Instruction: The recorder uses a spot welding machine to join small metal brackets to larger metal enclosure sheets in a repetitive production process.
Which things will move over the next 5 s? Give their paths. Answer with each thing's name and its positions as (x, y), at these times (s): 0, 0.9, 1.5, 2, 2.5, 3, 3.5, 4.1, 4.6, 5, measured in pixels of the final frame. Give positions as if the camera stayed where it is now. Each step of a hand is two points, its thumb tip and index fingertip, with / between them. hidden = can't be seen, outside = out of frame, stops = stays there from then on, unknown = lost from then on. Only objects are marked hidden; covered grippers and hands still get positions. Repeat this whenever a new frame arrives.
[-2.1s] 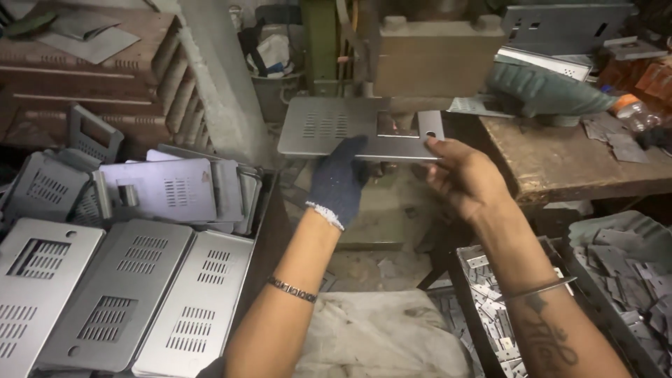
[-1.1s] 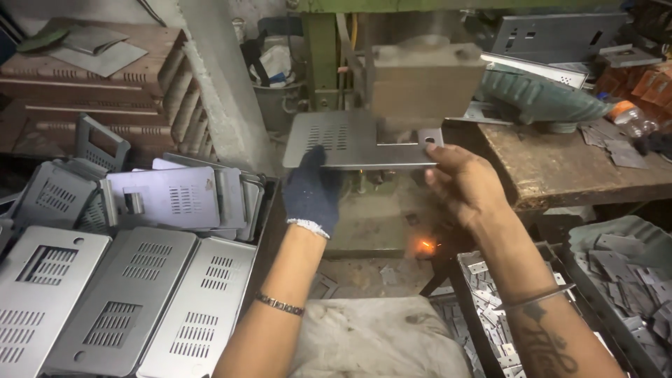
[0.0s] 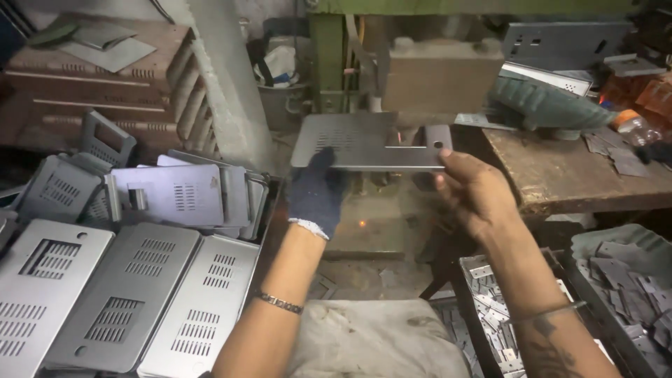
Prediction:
vented metal panel with square cutout: (372, 143) (352, 138) (361, 283) (452, 249) (445, 269) (481, 289) (432, 251) (431, 239) (404, 240) (390, 234)
small square metal plate: hidden hidden hidden hidden hidden hidden hidden (419, 270) (395, 270) (379, 260)
left hand: (325, 154)/(325, 147) (322, 149)/(321, 142) (356, 236)/(361, 230) (392, 274)/(397, 265) (394, 283)/(397, 277) (398, 288)/(411, 295) (392, 285)/(387, 272) (378, 271)/(386, 259) (354, 263)/(368, 260) (353, 265)/(351, 249)
right hand: (448, 154)/(445, 155) (449, 162)/(427, 173) (421, 256)/(402, 246) (520, 248)/(502, 236) (585, 263)/(612, 262) (581, 265)/(606, 261) (624, 240)/(620, 238) (446, 281)/(426, 266) (425, 259)/(422, 245) (405, 256)/(401, 238)

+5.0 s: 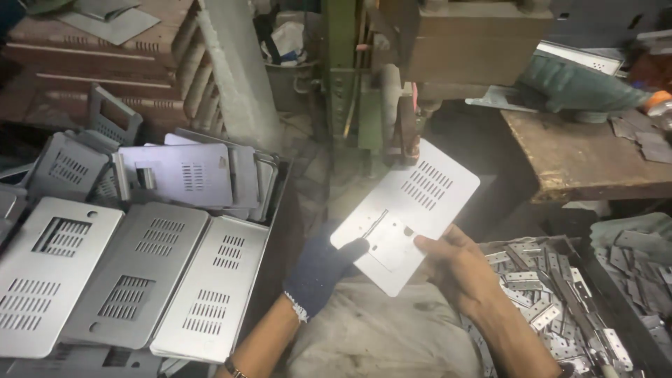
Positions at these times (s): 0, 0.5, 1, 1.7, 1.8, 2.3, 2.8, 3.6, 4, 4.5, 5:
vented metal panel with square cutout: (405, 216) (392, 215) (389, 218) (390, 217) (390, 216) (390, 218) (391, 222) (398, 222) (455, 201) (421, 132) (419, 135)
small square metal plate: (393, 243) (377, 239) (376, 240) (378, 241) (378, 240) (377, 241) (376, 243) (384, 244) (444, 225) (420, 145) (421, 146)
left hand: (367, 247)/(364, 232) (350, 239)/(350, 229) (348, 244)/(347, 232) (348, 244)/(347, 235) (349, 245)/(347, 235) (348, 243)/(349, 234) (349, 244)/(349, 235) (360, 245)/(360, 237) (414, 225)/(406, 215) (400, 149)/(395, 145) (403, 149)/(395, 143)
right hand: (421, 239)/(416, 221) (406, 233)/(404, 219) (405, 235)/(404, 222) (405, 235)/(404, 222) (405, 235)/(404, 223) (405, 237)/(404, 224) (405, 240)/(403, 227) (413, 242)/(408, 229) (475, 221)/(470, 198) (453, 134)/(446, 129) (450, 132)/(443, 126)

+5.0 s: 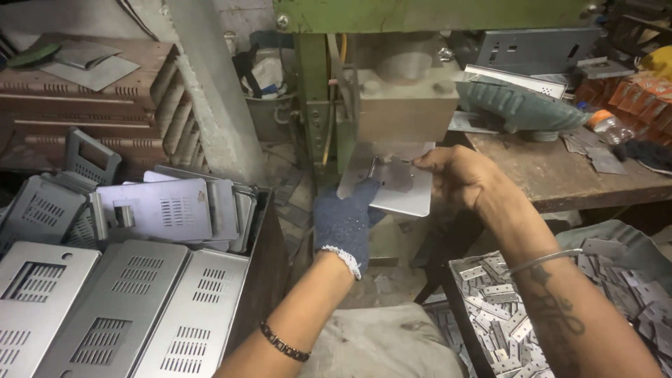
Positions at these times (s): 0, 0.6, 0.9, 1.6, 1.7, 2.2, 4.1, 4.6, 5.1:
vented metal panel with square cutout: (391, 166) (389, 158) (389, 151) (390, 157) (390, 153) (393, 160) hidden hidden hidden
small square metal plate: (393, 175) (391, 171) (391, 163) (393, 166) (394, 163) (396, 161) hidden hidden hidden
vented metal panel with square cutout: hidden hidden hidden hidden hidden hidden outside outside (65, 254)
left hand: (375, 180)/(368, 174) (358, 188)/(355, 173) (361, 178)/(361, 171) (366, 182)/(362, 167) (366, 180)/(361, 164) (369, 172)/(366, 161) (107, 298)/(101, 285) outside (43, 221)/(38, 182)
right hand: (419, 161)/(413, 155) (419, 158)/(410, 150) (419, 151)/(407, 143) (419, 150)/(416, 146) (417, 147)/(417, 146) (427, 142)/(417, 134) unknown

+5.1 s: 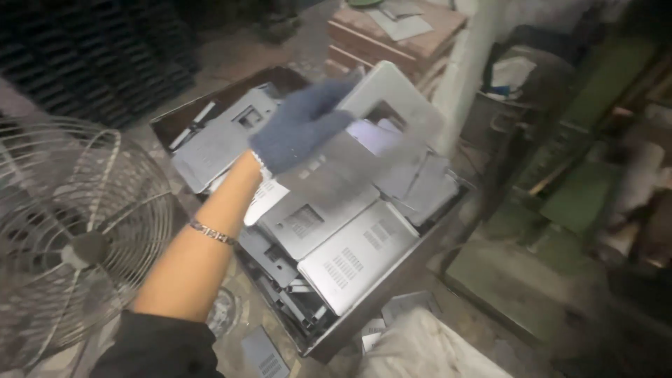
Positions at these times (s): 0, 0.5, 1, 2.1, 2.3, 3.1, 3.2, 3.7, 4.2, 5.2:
vented metal panel with square cutout: (359, 147) (516, 281) (536, 277) (506, 243) (499, 242) (482, 227) (481, 231) (505, 250) (509, 256) (505, 245)
small metal hinge bracket: hidden hidden hidden hidden hidden outside outside (556, 286) (524, 292) (513, 280)
left hand: (349, 118)/(355, 90) (532, 246)/(543, 235) (494, 331)/(509, 323) (470, 261)/(482, 247) (469, 260)/(481, 249) (454, 244)/(472, 237) (456, 247)/(475, 235) (481, 286)/(496, 281) (485, 298)/(498, 288) (479, 270)/(493, 261)

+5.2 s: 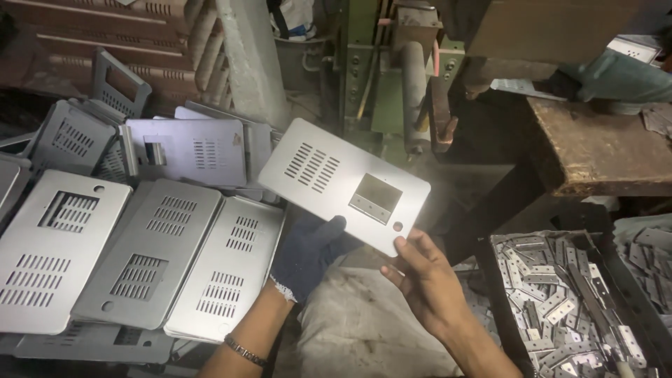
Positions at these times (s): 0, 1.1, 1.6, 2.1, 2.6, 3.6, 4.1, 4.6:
vented metal panel with square cutout: (344, 186) (346, 190) (353, 188) (373, 174) (380, 174) (404, 102) stops
small metal hinge bracket: (370, 209) (373, 211) (382, 211) (410, 199) (416, 199) (446, 105) (441, 103) (449, 105)
left hand: (338, 219)/(347, 201) (331, 218)/(339, 199) (334, 216)/(348, 201) (356, 211)/(367, 195) (363, 211)/(374, 195) (408, 122)/(411, 121) (409, 120)/(406, 115) (382, 116)/(385, 112)
right hand: (401, 241)/(396, 234) (407, 241)/(402, 234) (421, 242)/(413, 235) (456, 234)/(445, 224) (464, 233)/(451, 225) (498, 119)/(490, 123) (492, 114)/(483, 117) (493, 114)/(483, 117)

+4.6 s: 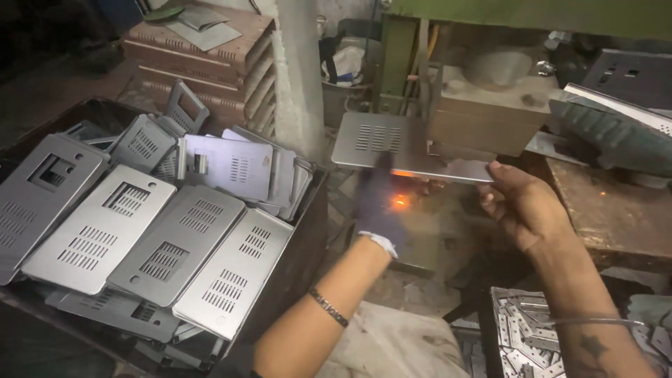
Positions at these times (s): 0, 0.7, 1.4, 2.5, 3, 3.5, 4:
vented metal panel with square cutout: (414, 149) (427, 149) (419, 151) (397, 171) (382, 278) (396, 265) (355, 260)
small metal hinge bracket: (456, 153) (465, 157) (453, 155) hidden hidden (364, 270) (328, 281)
left hand: (393, 156)/(398, 153) (386, 154)/(384, 145) (377, 159)/(378, 151) (353, 166)/(357, 157) (373, 231)/(372, 222) (345, 276)/(353, 269) (311, 308)/(319, 288)
right hand: (497, 165)/(488, 167) (510, 168)/(506, 170) (505, 169)/(503, 169) (506, 196)/(480, 202) (429, 251)/(419, 242) (446, 244)/(439, 232) (398, 221)/(387, 214)

